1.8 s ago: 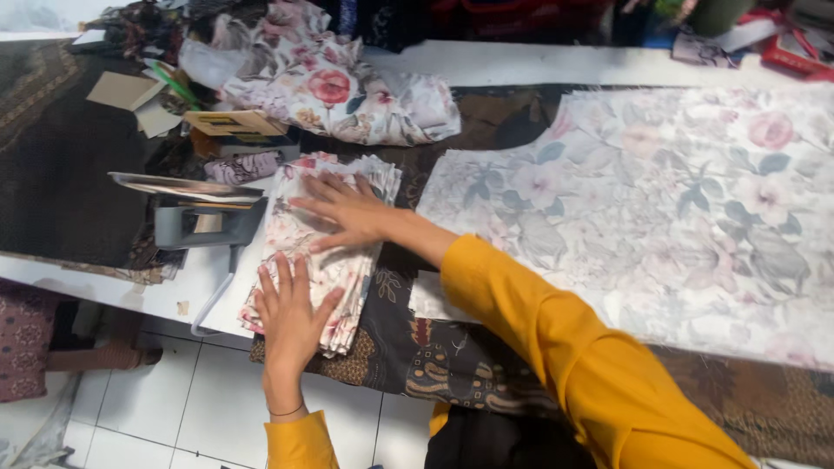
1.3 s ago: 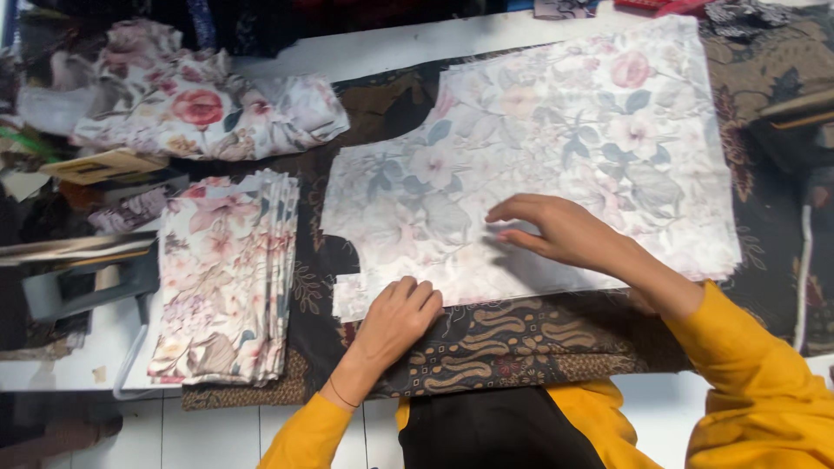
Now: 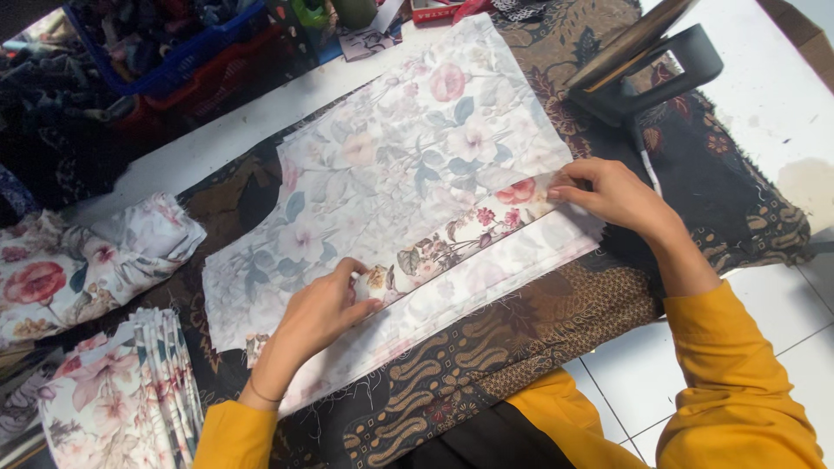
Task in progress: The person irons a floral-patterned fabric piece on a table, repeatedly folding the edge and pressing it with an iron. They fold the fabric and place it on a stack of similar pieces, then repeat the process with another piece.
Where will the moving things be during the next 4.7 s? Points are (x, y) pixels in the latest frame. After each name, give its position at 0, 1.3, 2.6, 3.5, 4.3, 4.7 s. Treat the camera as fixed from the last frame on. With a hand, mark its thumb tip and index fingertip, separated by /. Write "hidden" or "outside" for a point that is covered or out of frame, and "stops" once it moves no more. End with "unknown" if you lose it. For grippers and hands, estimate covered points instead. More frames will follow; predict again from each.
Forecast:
floral fabric piece: (397, 195) (396, 203) (398, 199) (395, 215) (408, 207) (408, 208)
left hand: (378, 304)/(358, 273) (556, 276)/(557, 216) (342, 332)/(330, 314) (276, 394)/(264, 362) (300, 375)/(342, 319) (338, 375)/(357, 342)
right hand: (555, 193)/(555, 183) (574, 189)/(587, 198) (518, 278)/(517, 225) (527, 282)/(526, 235) (521, 284)/(519, 233) (522, 281)/(520, 229)

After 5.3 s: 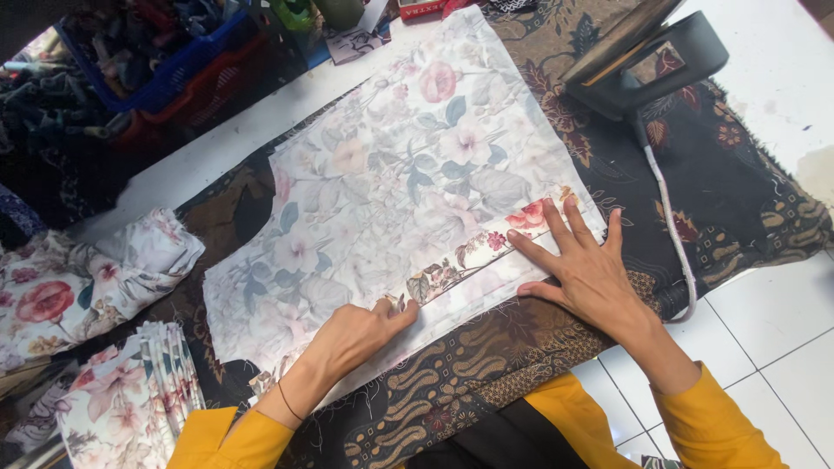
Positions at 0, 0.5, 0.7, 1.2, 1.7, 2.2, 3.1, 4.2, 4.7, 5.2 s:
gray clothes iron: (639, 68) (639, 68) (639, 68) (639, 68) (651, 63) (603, 210) (518, 235) (540, 226) (515, 242) (387, 308)
floral fabric piece: (397, 208) (392, 210) (391, 211) (392, 211) (396, 213) (388, 213) (380, 221) (358, 239) (367, 230) (359, 237)
left hand: (381, 322)/(407, 302) (437, 287)/(454, 269) (455, 284)/(460, 278) (475, 270)/(527, 239) (495, 275)/(542, 236) (490, 267)/(534, 239) (416, 311)/(385, 284) (265, 413)/(252, 385) stops
right hand: (519, 295)/(511, 237) (522, 301)/(511, 241) (522, 300)/(513, 239) (555, 292)/(555, 228) (660, 103)/(700, 61) (593, 221)/(642, 196) (523, 255)/(521, 222) (547, 244)/(541, 217) (523, 261)/(517, 227) (365, 344)/(372, 302)

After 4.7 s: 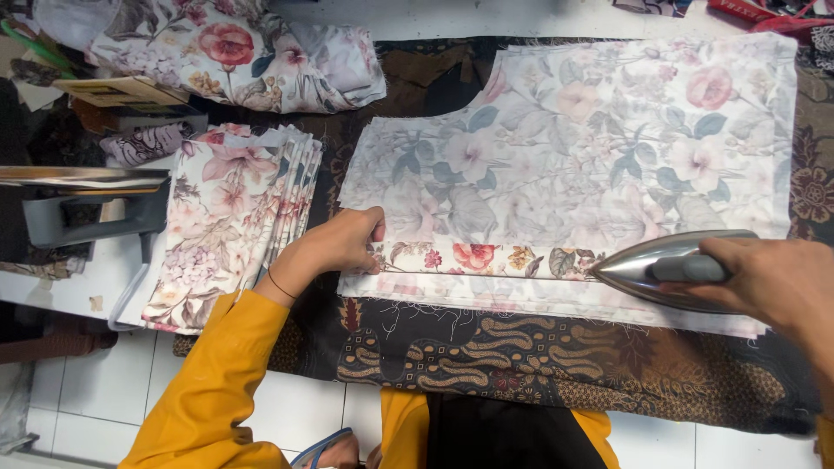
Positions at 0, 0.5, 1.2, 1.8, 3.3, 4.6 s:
gray clothes iron: (680, 271) (534, 252) (431, 253) (590, 254) outside outside
floral fabric piece: (580, 169) (573, 171) (559, 179) (567, 173) (608, 167) (684, 170)
left hand: (376, 272)/(374, 236) (376, 270)/(376, 235) (336, 253)/(347, 230) (392, 272)/(381, 255) (445, 222)/(427, 207) (592, 282)/(610, 271)
right hand: (691, 295)/(707, 260) (516, 272)/(547, 240) (411, 273)/(435, 241) (566, 277)/(589, 249) outside (760, 284)/(764, 267)

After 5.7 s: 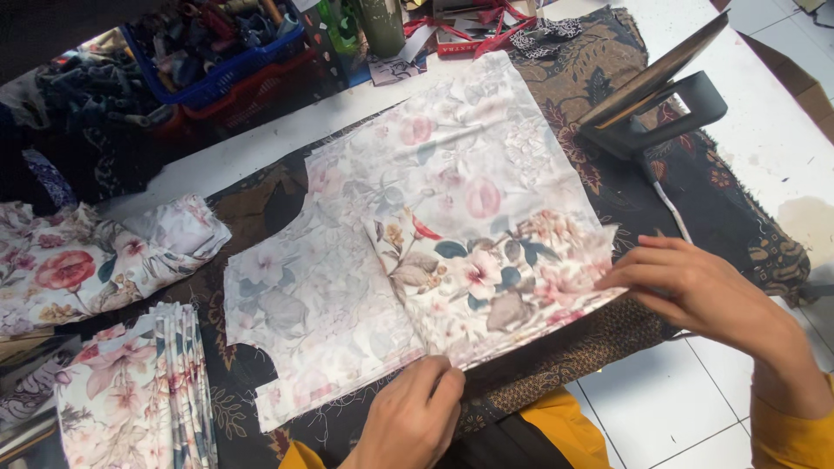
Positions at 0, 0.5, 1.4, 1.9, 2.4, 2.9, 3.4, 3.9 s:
floral fabric piece: (493, 276) (476, 252) (342, 263) outside outside (105, 419) stops
floral fabric piece: (358, 241) (358, 241) (358, 241) (358, 241) (358, 241) (326, 249) (375, 216) (403, 196)
left hand: (454, 393)/(459, 369) (386, 247)/(377, 233) (283, 341)/(273, 334) outside outside (323, 374)/(324, 353) (324, 352)/(323, 342) (323, 319)/(312, 299)
right hand: (622, 297)/(593, 275) (506, 191)/(504, 177) (390, 181)/(385, 168) (38, 400)/(26, 376) (137, 343)/(62, 333) (380, 291)/(369, 277) (447, 316)/(438, 274) (564, 204)/(566, 194)

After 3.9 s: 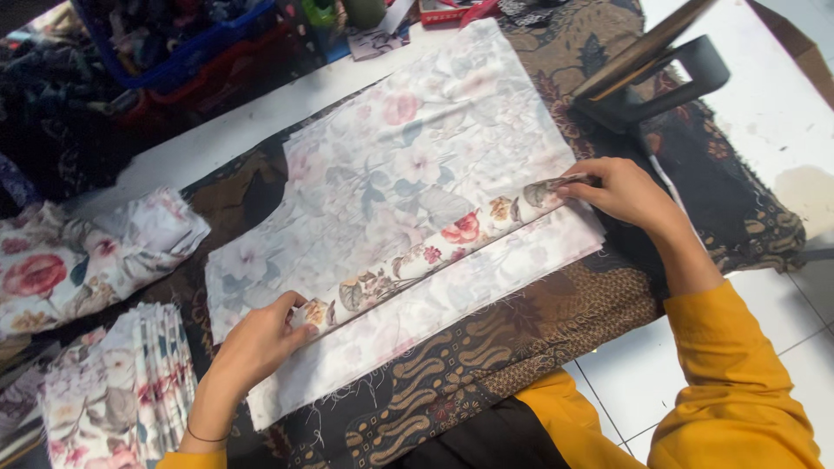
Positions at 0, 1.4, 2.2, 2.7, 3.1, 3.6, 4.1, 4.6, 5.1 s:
floral fabric piece: (391, 195) (438, 189) (434, 180) (432, 186) (424, 185) (369, 211) (358, 233) (360, 230) (363, 220)
left hand: (313, 327)/(300, 306) (442, 272)/(435, 226) (562, 295)/(559, 214) (557, 294)/(553, 216) (459, 253)/(443, 214) (313, 341)/(309, 320) (276, 381)/(274, 369) (275, 393)/(260, 368) (275, 372)/(265, 319)
right hand: (564, 192)/(565, 181) (575, 194)/(581, 173) (585, 193)/(592, 168) (555, 237)/(551, 204) (528, 268)/(530, 214) (512, 292)/(507, 235) (523, 297)/(518, 241) stops

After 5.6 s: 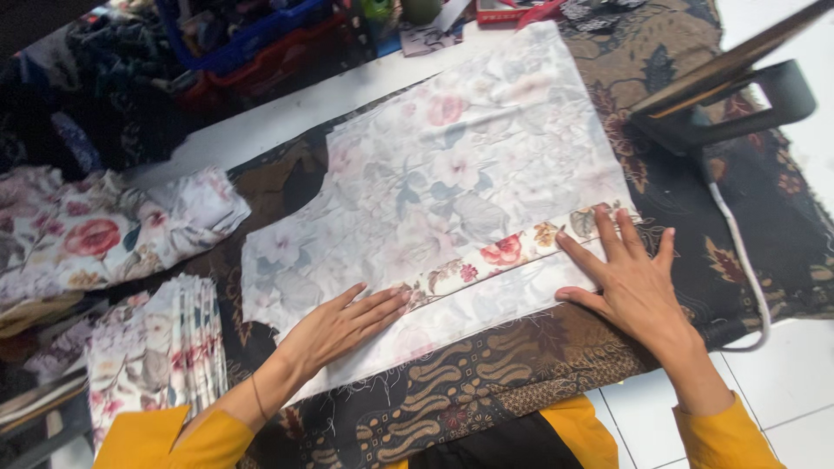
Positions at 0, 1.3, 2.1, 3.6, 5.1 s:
gray clothes iron: (714, 107) (714, 107) (714, 107) (589, 227) (575, 229)
floral fabric piece: (440, 189) (439, 197) (432, 194) (418, 204) (404, 211)
left hand: (358, 330)/(403, 306) (496, 266)/(524, 255) (513, 260)/(579, 239) (431, 305)/(400, 277) (289, 367)/(278, 337)
right hand: (558, 298)/(559, 236) (564, 302)/(572, 229) (719, 160)/(790, 123) (588, 242)/(603, 215) (578, 247)/(584, 213)

